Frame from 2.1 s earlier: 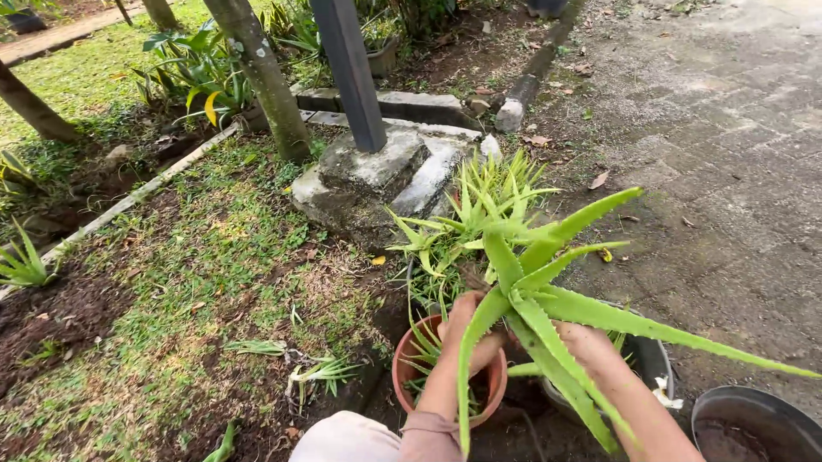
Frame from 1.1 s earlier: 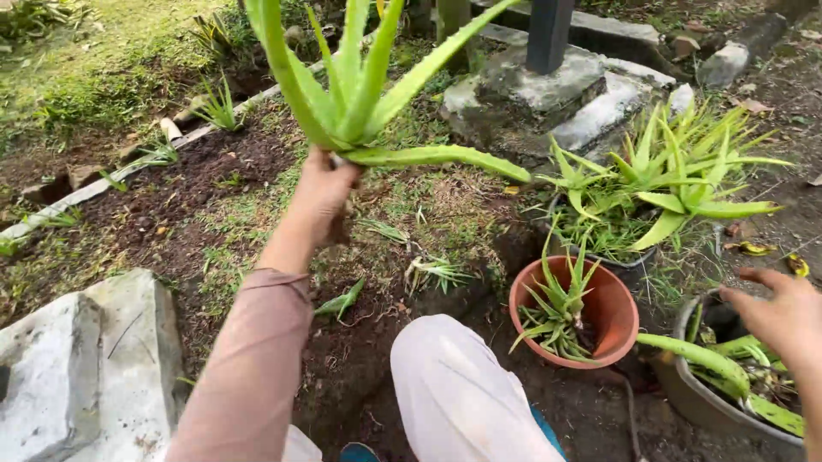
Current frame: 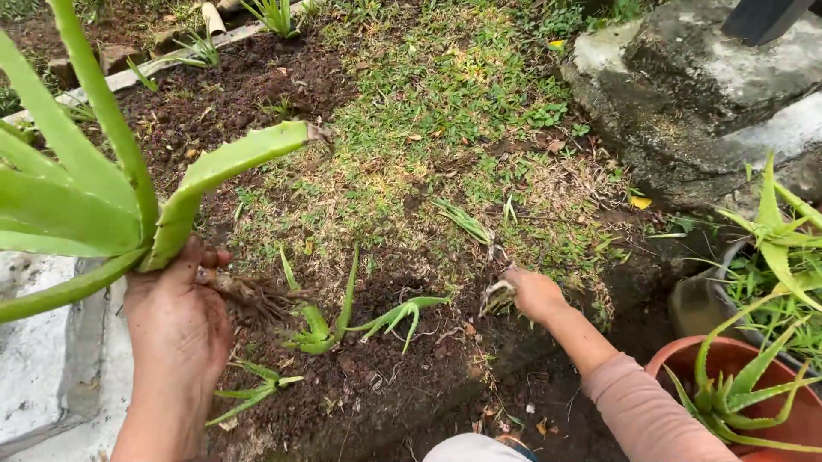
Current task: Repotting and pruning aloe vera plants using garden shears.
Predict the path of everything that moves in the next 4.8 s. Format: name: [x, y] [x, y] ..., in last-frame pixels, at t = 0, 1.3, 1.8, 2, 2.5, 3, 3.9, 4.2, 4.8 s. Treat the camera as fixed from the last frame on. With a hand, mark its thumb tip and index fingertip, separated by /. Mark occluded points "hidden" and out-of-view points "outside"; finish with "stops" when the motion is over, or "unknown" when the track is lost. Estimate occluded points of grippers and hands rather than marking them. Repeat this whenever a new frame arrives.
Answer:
large aloe plant with bare root: [141, 231] [453, 155] outside [813, 389] [768, 408] [733, 399] stops
small aloe offshoot with pale stem: [501, 295] outside outside outside outside outside [588, 302] [570, 226] [481, 205]
left hand: [197, 244]/[174, 230] [506, 188]/[487, 168] outside outside [744, 450]/[789, 407] [688, 431]/[671, 415] [575, 269]/[567, 268] [564, 223]/[546, 198] [474, 213]/[464, 210]
right hand: [518, 296]/[506, 279] outside outside outside outside outside [582, 272]/[573, 256] [565, 183]/[558, 173] [504, 290]/[515, 271]

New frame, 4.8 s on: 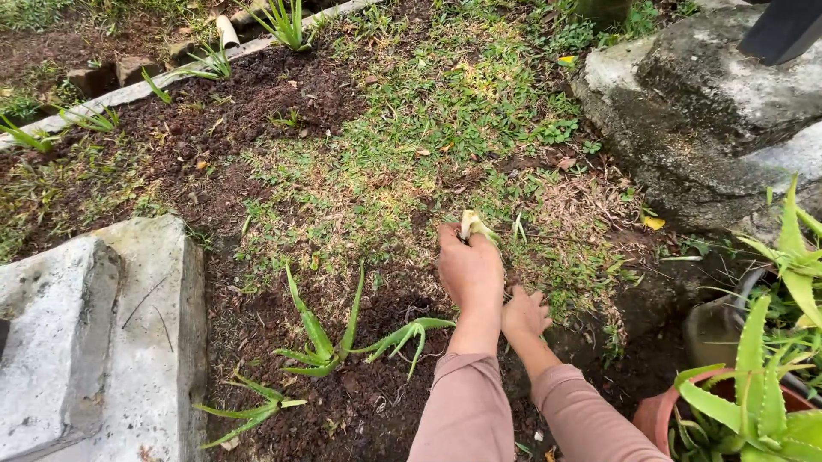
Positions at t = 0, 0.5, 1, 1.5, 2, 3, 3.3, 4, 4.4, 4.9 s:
small aloe offshoot with pale stem: [475, 227] [453, 240] [478, 244] [487, 238] [536, 250] [440, 222] [437, 228] [588, 271] outside outside
small aloe offshoot with roots: [471, 244] [471, 244] [507, 251] [606, 251] [576, 314] [485, 224] [476, 225] [605, 262] hidden outside
small thin-leaved aloe offshoot: [561, 335] [561, 335] [561, 335] [561, 335] [561, 335] [518, 286] [527, 289] [569, 306] outside outside
left hand: [471, 233]/[460, 230] [450, 251]/[431, 245] [477, 263]/[453, 240] [561, 288]/[561, 256] [600, 295]/[574, 271] [498, 234]/[478, 228] [492, 240]/[470, 236] [564, 259]/[556, 228] [590, 271]/[590, 244] [602, 276]/[596, 257]
right hand: [504, 310]/[515, 290] [554, 292]/[555, 269] [529, 258]/[526, 253] [627, 222]/[615, 225] [598, 246]/[596, 239] [524, 288]/[526, 273] [469, 324]/[474, 297] [585, 244]/[597, 223] unknown

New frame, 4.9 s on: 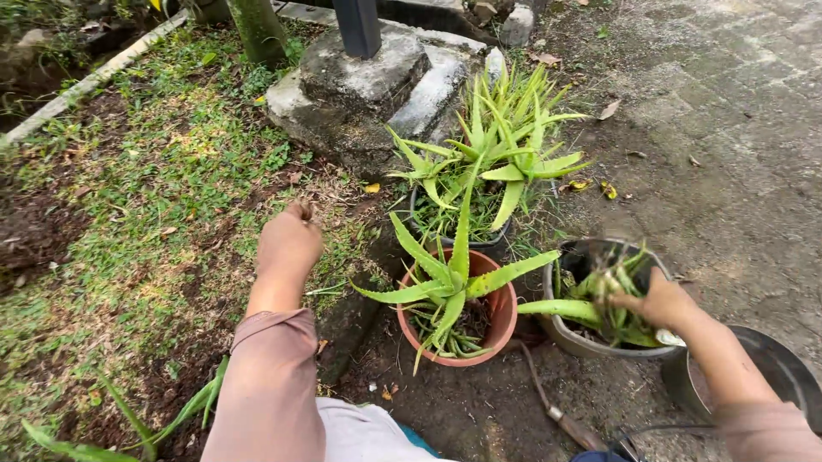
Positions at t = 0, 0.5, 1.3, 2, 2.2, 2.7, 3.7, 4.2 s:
large aloe plant with bare root: [455, 286] [469, 278] [319, 183] [278, 162] [273, 163] [275, 172] stops
terracotta-colored pot with aloe cuttings: [456, 311] [474, 297] [302, 192] [288, 180] [279, 179] [283, 194] stops
dark gray pot with aloe plants: [460, 212] [460, 212] [460, 212] [460, 212] [473, 197] [480, 222] [444, 296] [433, 274]
small aloe offshoot with pale stem: [619, 289] [589, 271] stops
left hand: [311, 228]/[307, 217] [274, 255]/[261, 257] [216, 193]/[155, 170] [285, 187]/[264, 172] [291, 187]/[272, 173] [308, 198]/[300, 187] [381, 265]/[379, 251] [369, 277]/[368, 249]
right hand: [617, 292]/[652, 269] [509, 323]/[506, 330] [323, 217]/[332, 188] [354, 204]/[355, 212] [469, 221]/[456, 236] [484, 262]/[487, 263] [521, 292]/[525, 278] [453, 313]/[450, 274]

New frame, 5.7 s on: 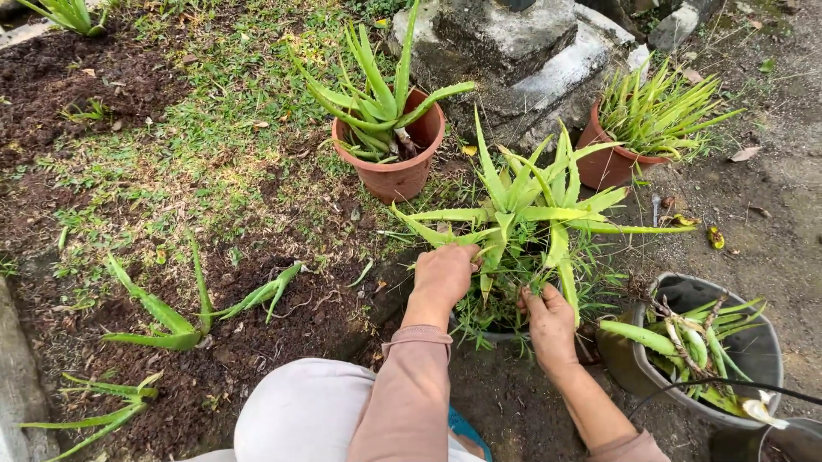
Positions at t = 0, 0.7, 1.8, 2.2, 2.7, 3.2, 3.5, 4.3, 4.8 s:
clump of leafy green weeds: [503, 302] [495, 300] [496, 303] [508, 306] [515, 297] [510, 303] [607, 280] [673, 328] [683, 328]
right hand: [527, 294]/[522, 293] [499, 300]/[500, 286] [490, 313]/[477, 300] [527, 314]/[513, 296] [500, 313]/[526, 283] [532, 321]/[522, 302] [598, 298]/[582, 287] [666, 344]/[679, 317] [675, 338]/[698, 318]

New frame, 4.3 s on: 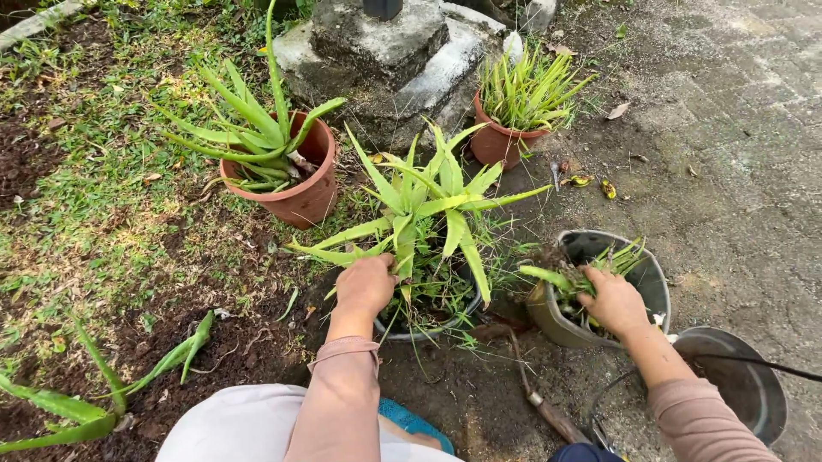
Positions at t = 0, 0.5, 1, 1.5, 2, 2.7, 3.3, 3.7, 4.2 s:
long cut aloe leaf: [547, 276] [547, 276] [548, 286] [560, 263] [598, 269] stops
clump of leafy green weeds: [584, 282] [598, 278] [605, 279] [615, 281] [627, 283] stops
clump of long grassy weeds: [495, 263] [495, 263] [495, 263] [495, 263] [495, 263] [495, 263] [479, 267] [478, 278] [468, 309]
left hand: [396, 279]/[393, 267] [396, 277]/[394, 262] [400, 269]/[396, 260] [400, 267]/[398, 254] [403, 265]/[398, 256] [404, 266]/[399, 256] [401, 260]/[398, 252] stops
right hand: [585, 297]/[590, 270] [594, 289]/[609, 266] [565, 293]/[568, 265] [577, 283]/[586, 266] [547, 278]/[544, 271] [431, 287]/[427, 268] [450, 288]/[446, 274] [457, 282]/[461, 280] [443, 321]/[444, 316]

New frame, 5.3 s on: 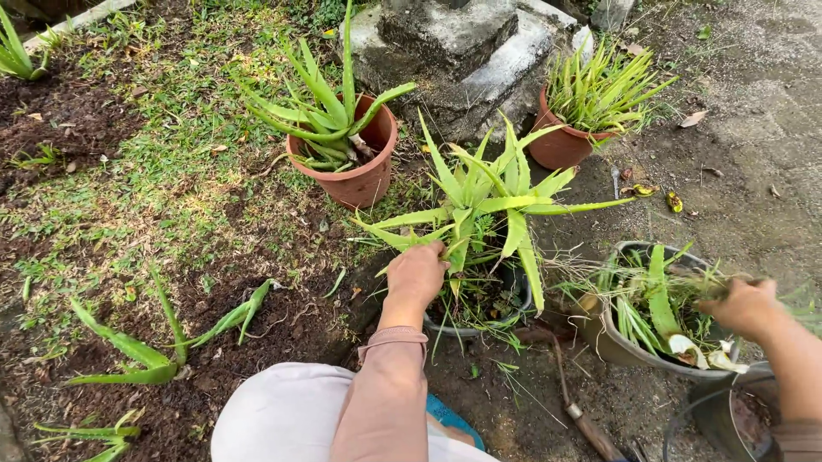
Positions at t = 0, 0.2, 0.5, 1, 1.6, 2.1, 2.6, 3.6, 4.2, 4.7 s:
clump of long grassy weeds: [668, 285] [652, 282] [653, 286] [665, 283] [657, 239] [617, 277] stops
left hand: [448, 265]/[442, 253] [448, 287]/[448, 271] [445, 279]/[451, 272] [443, 274]/[446, 268] [408, 291]/[404, 283] [412, 296]/[411, 291] [413, 287]/[418, 286] [425, 269]/[421, 231] [424, 271]/[417, 236] [430, 276]/[406, 241]
right hand: [709, 301]/[739, 299] [668, 301]/[686, 266] [554, 292]/[562, 240] [665, 302]/[657, 298] [613, 272]/[614, 246] [446, 312]/[474, 288] [479, 300]/[485, 302] [432, 293]/[431, 267] [445, 295]/[440, 286] [456, 312]/[457, 314]

